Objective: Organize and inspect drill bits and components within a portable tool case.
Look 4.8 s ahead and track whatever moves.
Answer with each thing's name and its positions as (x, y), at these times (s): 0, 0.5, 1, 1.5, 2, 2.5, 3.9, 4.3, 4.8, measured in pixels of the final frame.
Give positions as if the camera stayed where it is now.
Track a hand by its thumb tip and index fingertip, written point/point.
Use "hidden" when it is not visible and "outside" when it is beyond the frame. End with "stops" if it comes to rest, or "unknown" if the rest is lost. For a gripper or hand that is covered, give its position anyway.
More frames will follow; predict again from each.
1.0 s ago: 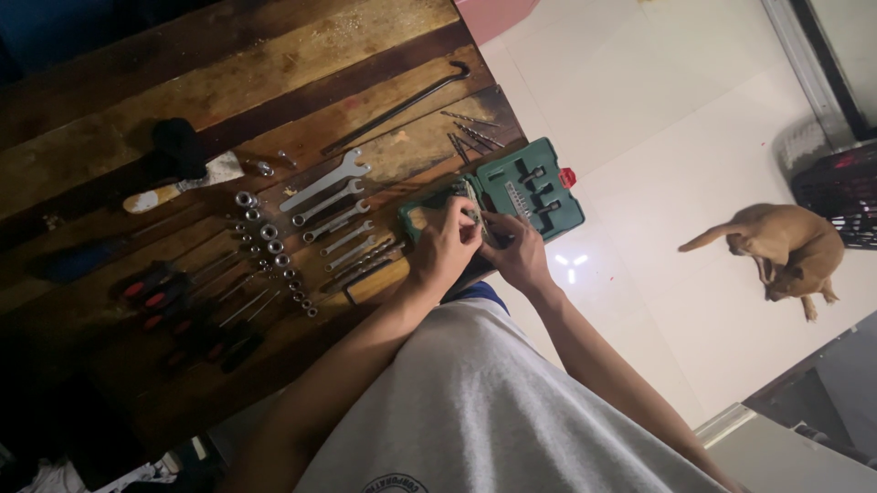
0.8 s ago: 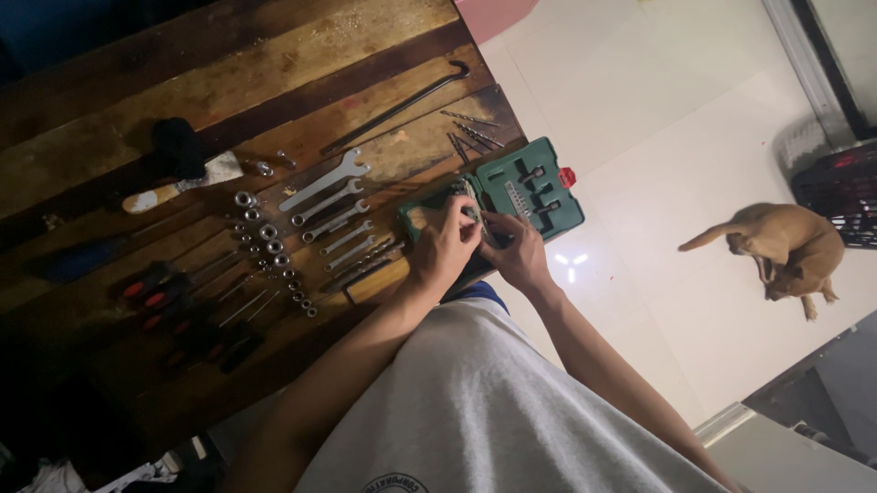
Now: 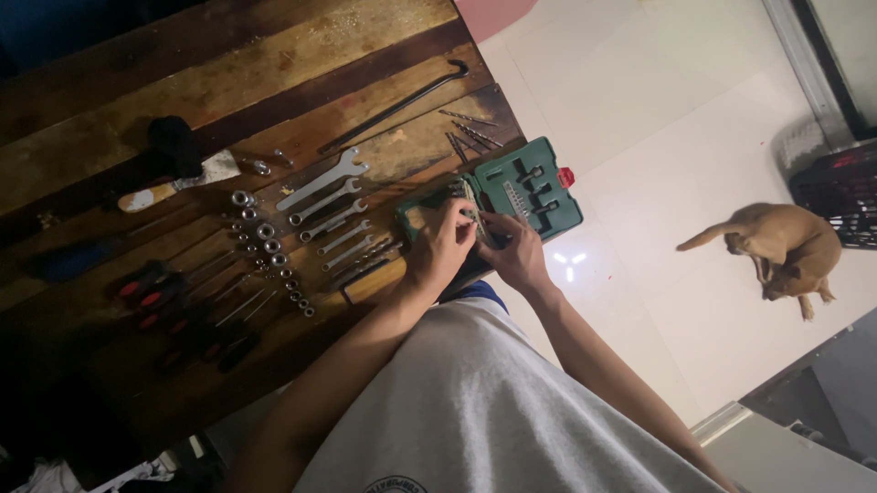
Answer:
small metal drill bit: hidden (474, 218) (471, 219) (456, 227) stops
left hand: (475, 225)/(469, 205) (476, 224)/(471, 210) (475, 225)/(470, 211) (466, 230)/(445, 214) (464, 231)/(446, 228) (463, 229)/(447, 225) (461, 234)/(450, 227) (461, 234)/(455, 231) (464, 234)/(457, 232)

